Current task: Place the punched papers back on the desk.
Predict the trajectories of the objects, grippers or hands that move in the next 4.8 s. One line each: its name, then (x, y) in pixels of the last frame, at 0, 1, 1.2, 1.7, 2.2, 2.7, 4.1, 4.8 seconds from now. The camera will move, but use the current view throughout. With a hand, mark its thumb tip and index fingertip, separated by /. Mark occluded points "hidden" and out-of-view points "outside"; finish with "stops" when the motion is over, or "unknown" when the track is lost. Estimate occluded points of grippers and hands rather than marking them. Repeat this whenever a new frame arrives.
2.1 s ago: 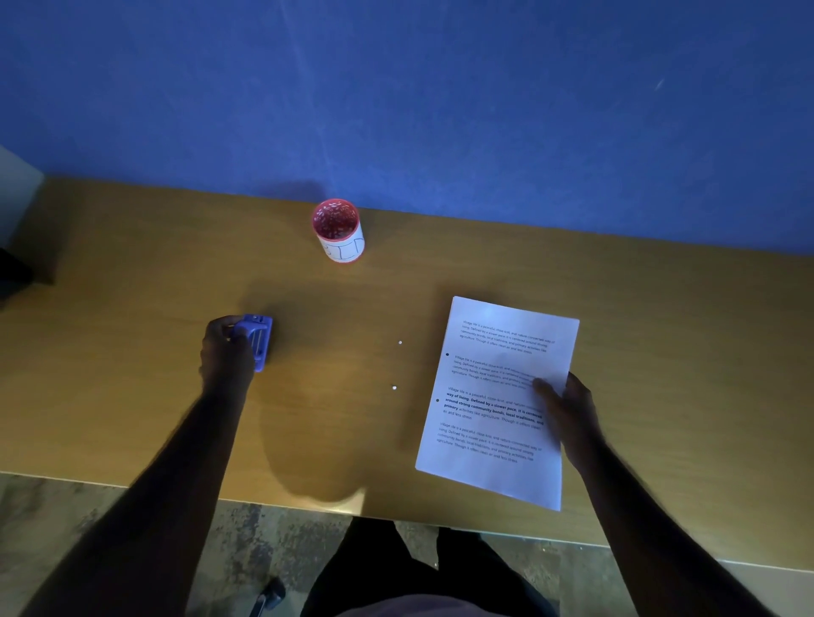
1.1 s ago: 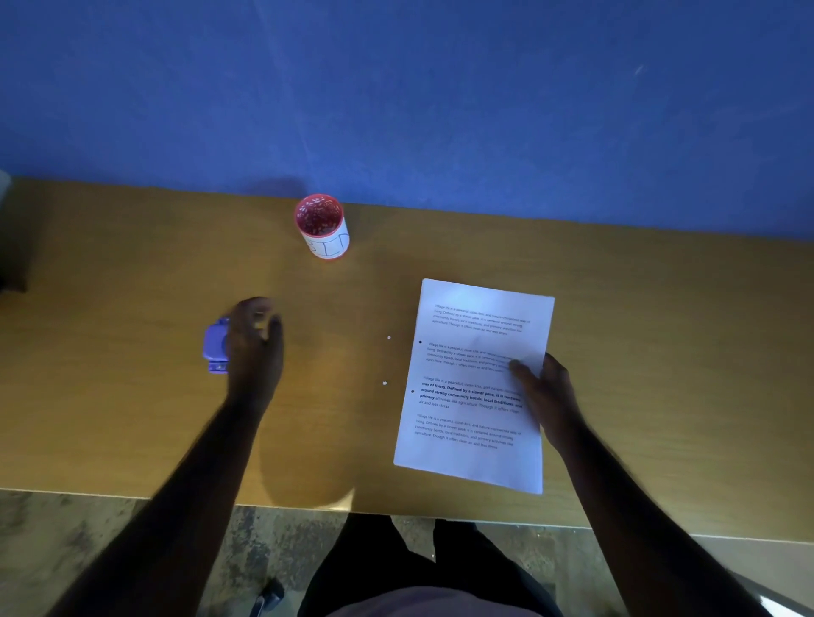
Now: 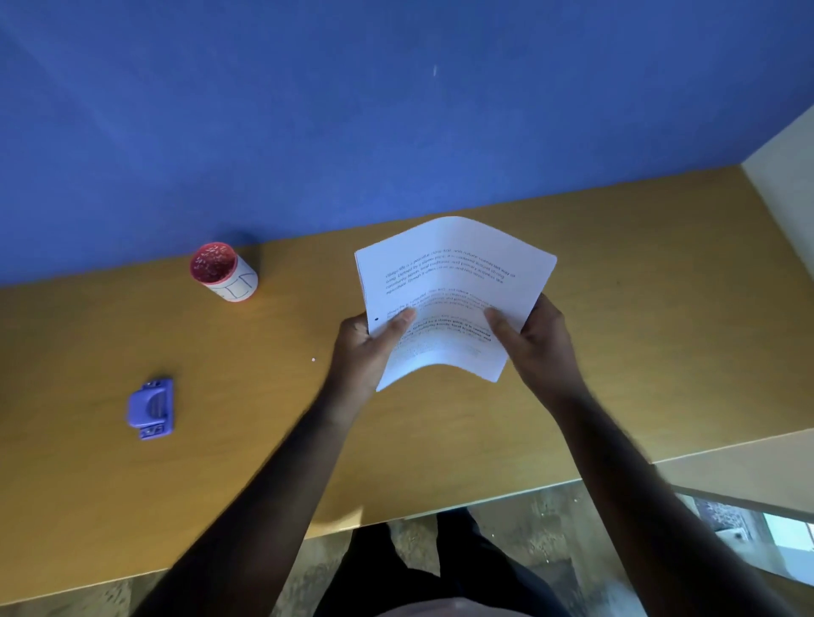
stack of printed white papers: (449, 305) (453, 321) (453, 330) (459, 330) (468, 340) (473, 301) (462, 275) (462, 275)
left hand: (408, 314)/(416, 307) (412, 338)/(421, 325) (410, 342)/(417, 333) (417, 336)/(420, 324) (430, 336)/(428, 328) (436, 305)/(433, 289) (407, 335)/(395, 297) (311, 404)/(302, 370)
right hand: (494, 312)/(495, 293) (486, 337)/(486, 324) (488, 340)/(490, 331) (495, 341)/(503, 326) (511, 337)/(522, 326) (515, 290)/(522, 280) (482, 295)/(493, 271) (406, 372)/(400, 338)

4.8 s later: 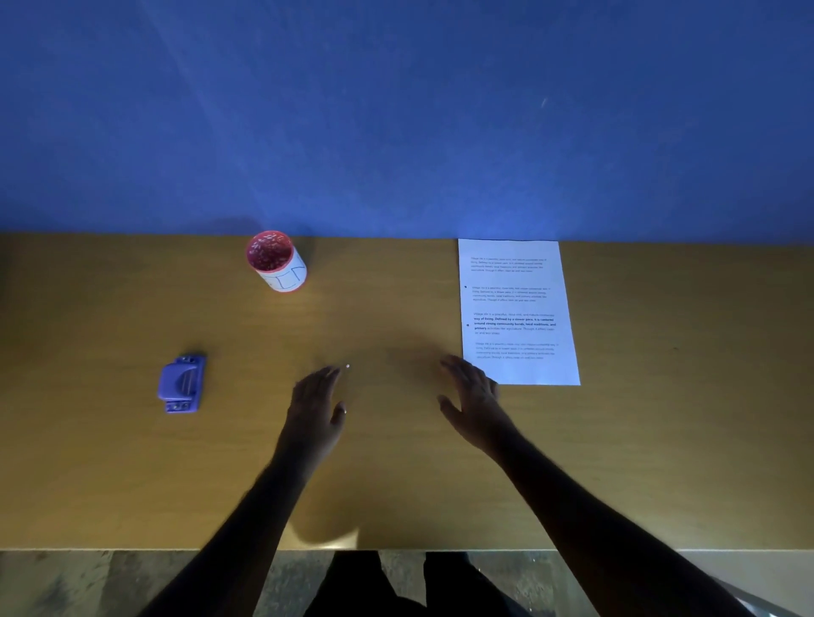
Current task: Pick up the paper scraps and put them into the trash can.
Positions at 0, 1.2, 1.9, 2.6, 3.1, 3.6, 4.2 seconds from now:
left hand: (339, 412)/(336, 375) (344, 414)/(342, 414) (306, 400)/(304, 394) (282, 385)/(281, 374) (273, 371)/(272, 360) (258, 311)/(254, 302) (251, 251)/(244, 237)
right hand: (442, 400)/(441, 362) (407, 418)/(403, 386) (363, 380)/(365, 378) (342, 364)/(349, 361) (356, 362)/(357, 360) (311, 288)/(310, 275) (273, 248)/(268, 239)

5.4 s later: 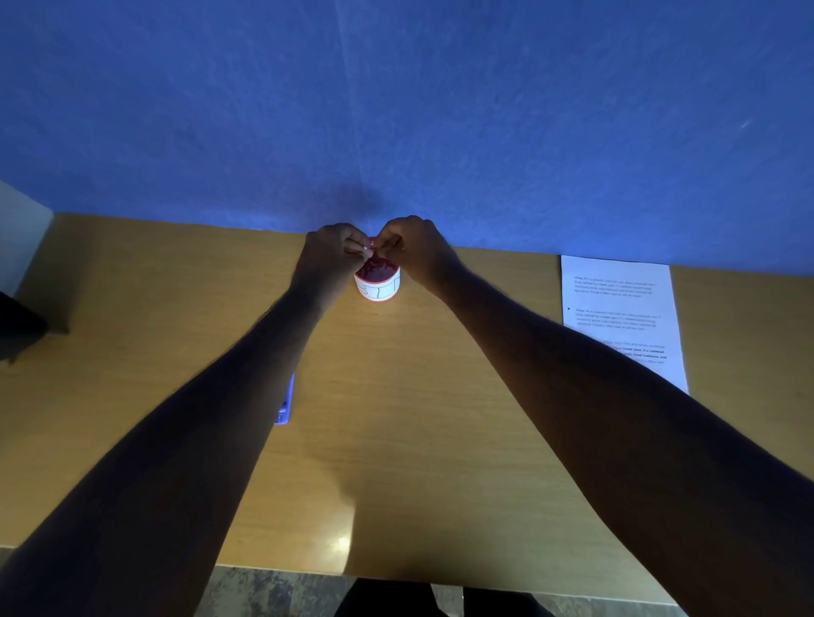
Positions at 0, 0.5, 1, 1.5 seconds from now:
left hand: (368, 255)/(363, 240) (364, 249)/(365, 240) (369, 254)/(366, 246) (384, 270)/(378, 259)
right hand: (384, 251)/(382, 246) (390, 254)/(384, 250) (393, 249)/(389, 247) (451, 312)/(443, 298)

